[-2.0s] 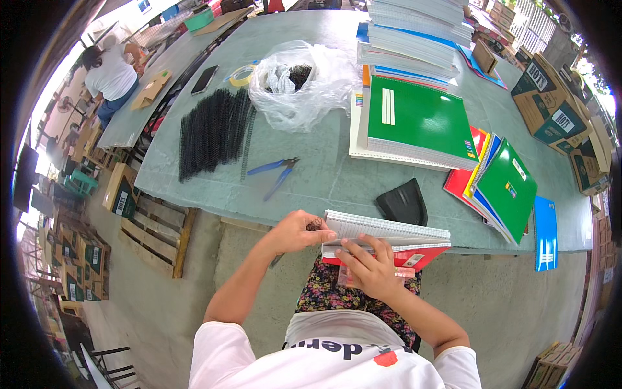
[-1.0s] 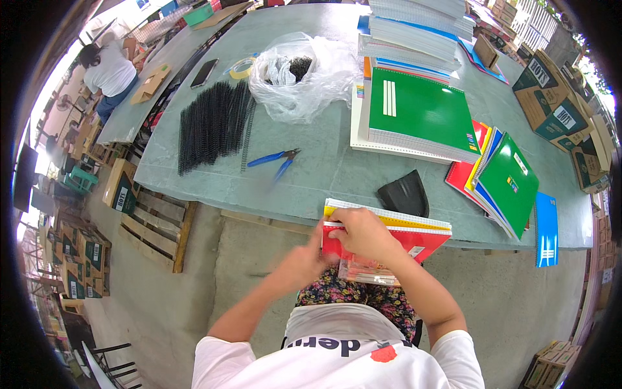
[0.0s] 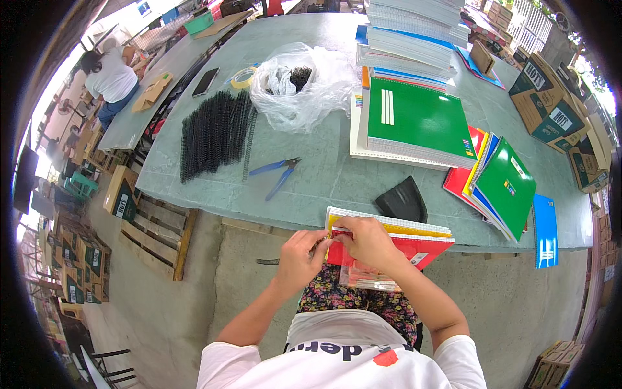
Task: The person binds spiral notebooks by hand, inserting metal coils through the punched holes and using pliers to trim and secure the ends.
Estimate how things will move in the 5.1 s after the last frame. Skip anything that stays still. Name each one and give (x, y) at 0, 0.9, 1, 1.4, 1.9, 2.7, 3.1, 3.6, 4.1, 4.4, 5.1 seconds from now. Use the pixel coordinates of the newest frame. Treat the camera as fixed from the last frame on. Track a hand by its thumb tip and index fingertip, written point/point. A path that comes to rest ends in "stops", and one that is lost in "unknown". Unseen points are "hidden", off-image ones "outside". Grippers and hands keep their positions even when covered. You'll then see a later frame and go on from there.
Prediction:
black spiral coil: (287, 257) (282, 282) (289, 275) (291, 280) (283, 249) (314, 251) (289, 289) (270, 246) (288, 229) (303, 237) (281, 222)
black rubber pad: (402, 201) (402, 201) (402, 201) (402, 201) (402, 201) (402, 201) (402, 201) (402, 201) (402, 201) (402, 201) (314, 232)
left hand: (328, 242)/(325, 232) (319, 246)/(319, 249) (319, 242)/(319, 242) (319, 240)/(320, 246) (320, 245)/(315, 236) (320, 246)/(317, 255) (319, 246)/(318, 266) (305, 240)/(302, 236) (309, 225)/(308, 218) (388, 202)/(371, 189) (313, 242)/(318, 221)
right hand: (337, 237)/(337, 228) (333, 243)/(332, 235) (333, 244)/(331, 234) (339, 243)/(337, 232) (336, 245)/(335, 240) (340, 242)/(329, 241) (339, 254)/(332, 246) (338, 241)/(345, 237) (334, 235)/(339, 229) (328, 240)/(331, 234) (373, 246)/(378, 239)

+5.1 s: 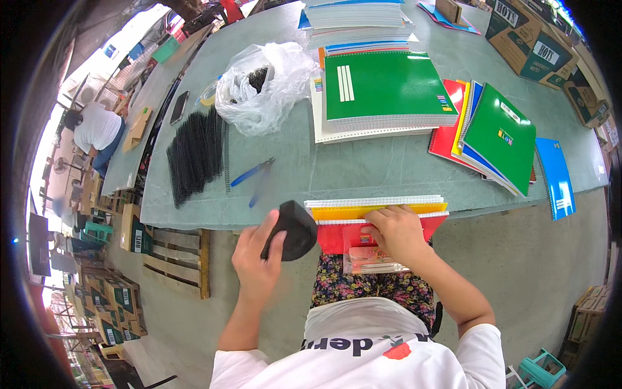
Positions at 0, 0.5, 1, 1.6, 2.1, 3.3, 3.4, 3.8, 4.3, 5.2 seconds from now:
red notebook: (374, 234) (368, 233) (375, 232) (378, 235) (379, 234) (371, 235) (364, 232) (372, 235) (359, 237) (366, 234)
black spiral coil: (262, 227) (273, 227) (286, 225) (305, 217) (317, 214) (307, 224) (341, 220) (364, 222) (360, 222) (353, 223)
black rubber pad: (292, 231) (304, 241) (322, 239) (343, 239) (347, 220) (418, 220) (410, 237) (394, 194) (384, 171) (384, 171)
left hand: (296, 241)/(295, 218) (298, 249)/(303, 232) (311, 244)/(315, 226) (330, 243)/(338, 225) (345, 239)/(352, 220) (399, 219)/(412, 196) (396, 238)/(415, 223) (386, 177)/(388, 170) (421, 237)/(429, 231) (375, 198)/(372, 164)
right hand: (363, 231)/(367, 222) (353, 230)/(354, 224) (357, 229)/(358, 219) (411, 237)/(407, 224) (411, 232)/(407, 221) (433, 214)/(408, 223) (431, 213)/(407, 219) (425, 225)/(406, 223) (409, 240)/(405, 237) (420, 234)/(416, 220)

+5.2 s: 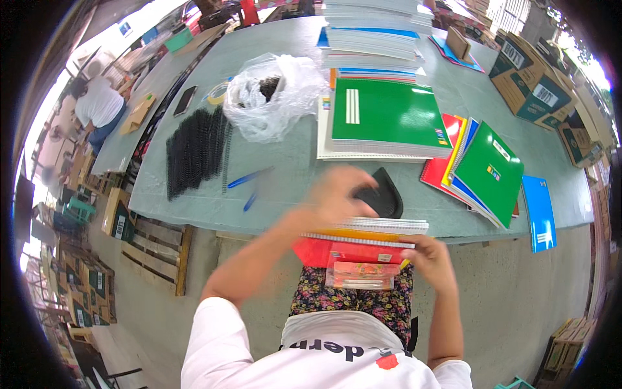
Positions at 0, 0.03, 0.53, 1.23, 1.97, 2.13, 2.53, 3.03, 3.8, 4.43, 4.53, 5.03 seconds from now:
red notebook: (352, 250) (348, 249) (357, 248) (354, 253) (362, 247) (360, 251) (358, 253) (362, 248) (413, 211) (486, 161) (488, 167) (488, 167)
yellow notebook: (360, 234) (360, 234) (360, 234) (360, 234) (360, 234) (360, 234) (360, 234) (360, 234) (360, 234) (360, 234) (360, 234) (348, 245)
black spiral coil: (340, 238) (338, 236) (346, 227) (354, 237) (362, 231) (359, 234) (359, 242) (363, 233) (391, 173) hidden hidden hidden
black spiral coil: (226, 158) (226, 158) (226, 158) (226, 158) (226, 158) (226, 158) (226, 158) (226, 158) (226, 158) (216, 160) (222, 155) (193, 182)
blue-handled pliers: (252, 184) (252, 184) (268, 241) (282, 253) (275, 275) (265, 224) (219, 115) (281, 263) (284, 184) (276, 189) stops
left hand: (364, 217)/(365, 186) (330, 207)/(331, 175) (271, 250)/(272, 240) (289, 259)/(287, 251) (293, 268)/(294, 266) (287, 236)/(285, 232) (237, 112)/(237, 115) (290, 261)/(303, 263) (283, 191)/(273, 178) (215, 173)/(208, 173) (219, 169)/(214, 170) (198, 170)/(197, 173)
right hand: (402, 254)/(400, 242) (400, 253)/(398, 240) (298, 230)/(294, 219) (300, 239)/(284, 234) (306, 232)/(307, 226) (302, 240)/(302, 232) (297, 252)/(302, 245) (304, 236)/(310, 229) (445, 210)/(449, 195) (475, 178)/(491, 166) (413, 202)/(419, 186) (346, 234)/(350, 216)

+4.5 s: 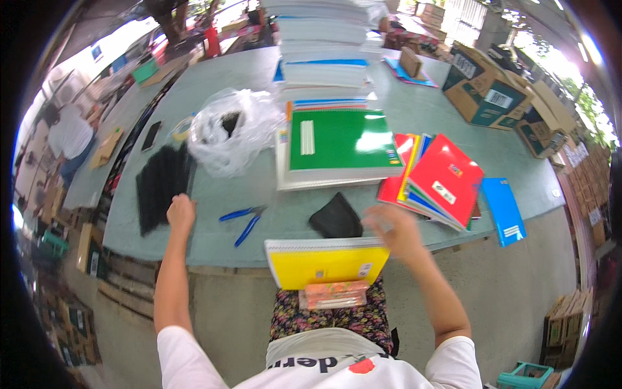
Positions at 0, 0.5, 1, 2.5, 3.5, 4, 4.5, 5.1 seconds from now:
yellow notebook: (327, 265) (310, 268) (316, 263) (307, 270) (310, 270) (310, 267) (305, 269) (301, 270)
black spiral coil: (190, 190) (163, 218) (192, 294) (243, 276) (229, 276) (224, 284) (218, 293) (208, 277)
left hand: (188, 203)/(184, 204) (169, 205)/(167, 208) (185, 245)/(183, 229) (260, 279)/(259, 265) (273, 263)/(269, 262) (272, 287)/(264, 266) (264, 270)/(263, 268) (255, 269)/(251, 267)
right hand: (372, 221)/(376, 205) (312, 257)/(315, 240) (380, 229)/(376, 226) (294, 280)/(283, 266) (300, 283)/(285, 266) (276, 269)/(279, 258) (278, 265)/(274, 258) (284, 270)/(276, 264)

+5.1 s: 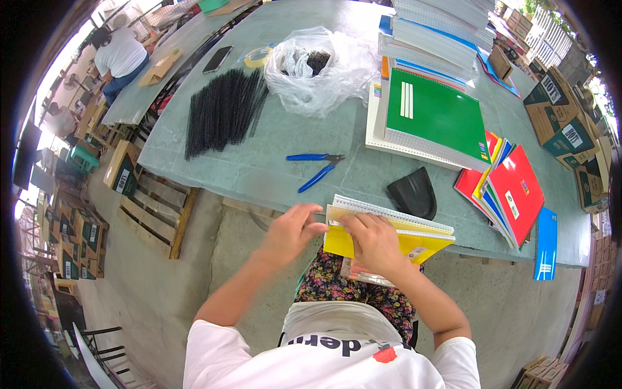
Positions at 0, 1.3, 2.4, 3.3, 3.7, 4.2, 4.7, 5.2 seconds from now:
yellow notebook: (388, 242) (392, 246) (368, 239) (387, 230) (393, 238) (378, 231) (374, 228) (373, 230)
black spiral coil: (272, 223) (288, 213) (286, 177) (331, 191) (337, 197) (365, 209) (369, 209) (359, 202)
black rubber pad: (413, 194) (322, 245) (354, 210) (361, 244) (387, 227) (393, 245) (397, 258) (434, 232)
left hand: (321, 224)/(313, 220) (305, 243)/(317, 222) (341, 228)/(358, 208) (356, 234)/(375, 220) (374, 231)/(392, 216) (379, 242)/(399, 229) (395, 246)/(415, 233) (425, 224)/(439, 213)
right hand: (348, 233)/(343, 224) (360, 230)/(363, 222) (393, 232)/(395, 219) (413, 230)/(414, 225) (421, 235)/(423, 225) (429, 238)/(429, 228) (437, 233)/(429, 224) (438, 232)/(426, 225)

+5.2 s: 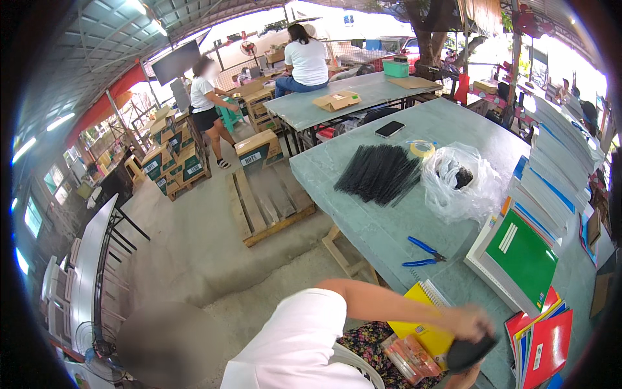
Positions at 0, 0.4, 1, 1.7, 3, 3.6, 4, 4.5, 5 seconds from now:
black spiral coil: (432, 301) (453, 331) (429, 307) (426, 316) (428, 292) (448, 320) (445, 321) (446, 322) (444, 330)
black rubber pad: (470, 350) (472, 332) (474, 300) stops
blue-handled pliers: (425, 255) (425, 255) (425, 255) (425, 255) (396, 278) (391, 296) (391, 295) (388, 294) (387, 307)
left hand: (470, 337)/(483, 335) (487, 333)/(491, 331) (447, 363)/(462, 353) (443, 373)/(451, 366) (398, 291)/(398, 286) (388, 306)/(394, 300) (389, 307)/(394, 299) (378, 301)/(381, 295) (395, 300)/(400, 314)
right hand: (472, 355)/(466, 347) (468, 357)/(466, 349) (451, 358)/(455, 354) (439, 367)/(438, 367) (428, 303)/(432, 295) (412, 292)/(412, 279) (413, 298)/(403, 287) (409, 295)/(410, 286) (412, 294)/(416, 293)

